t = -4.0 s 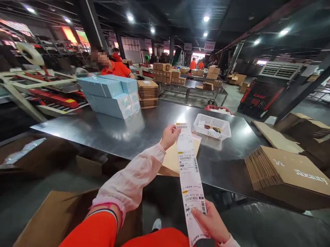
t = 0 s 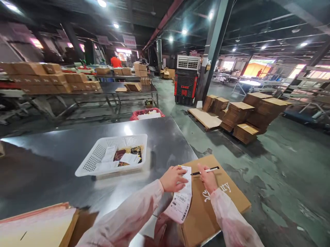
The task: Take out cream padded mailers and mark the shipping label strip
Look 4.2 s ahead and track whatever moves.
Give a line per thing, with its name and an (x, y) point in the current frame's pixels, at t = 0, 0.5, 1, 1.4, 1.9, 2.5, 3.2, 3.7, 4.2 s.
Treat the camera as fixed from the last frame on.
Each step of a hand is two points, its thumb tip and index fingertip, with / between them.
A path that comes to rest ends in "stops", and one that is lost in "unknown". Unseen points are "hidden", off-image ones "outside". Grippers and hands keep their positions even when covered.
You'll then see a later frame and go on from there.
white pen with black cap: (206, 171) (198, 171) stops
right hand: (198, 164)/(203, 173) (187, 168)/(192, 177) (187, 169)/(193, 178) (188, 169)/(193, 178) (187, 169)/(194, 177) (188, 169)/(194, 177) stops

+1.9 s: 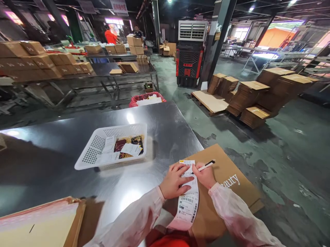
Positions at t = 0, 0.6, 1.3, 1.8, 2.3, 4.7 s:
white shipping label strip: (187, 201) (187, 201) (188, 201) (187, 201) (187, 201) (118, 203)
left hand: (190, 188)/(194, 180) (190, 188)/(194, 179) (189, 188)/(194, 180) (189, 188)/(194, 180) (189, 188)/(194, 180) (120, 176)/(129, 176)
right hand: (192, 164)/(199, 173) (193, 165)/(200, 174) (195, 163)/(201, 173) (196, 164)/(202, 173) (195, 164)/(202, 172) (116, 182)/(124, 172)

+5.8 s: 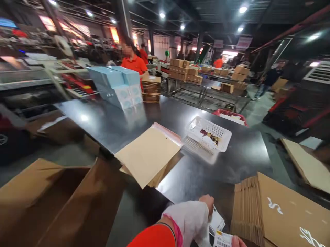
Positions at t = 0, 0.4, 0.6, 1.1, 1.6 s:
white shipping label strip: (218, 230) (155, 240) (131, 213) (98, 194) (100, 187)
left hand: (211, 211)/(211, 204) (159, 216)/(160, 205) (139, 196)/(137, 196) (101, 180)/(106, 181) (102, 173)/(110, 176)

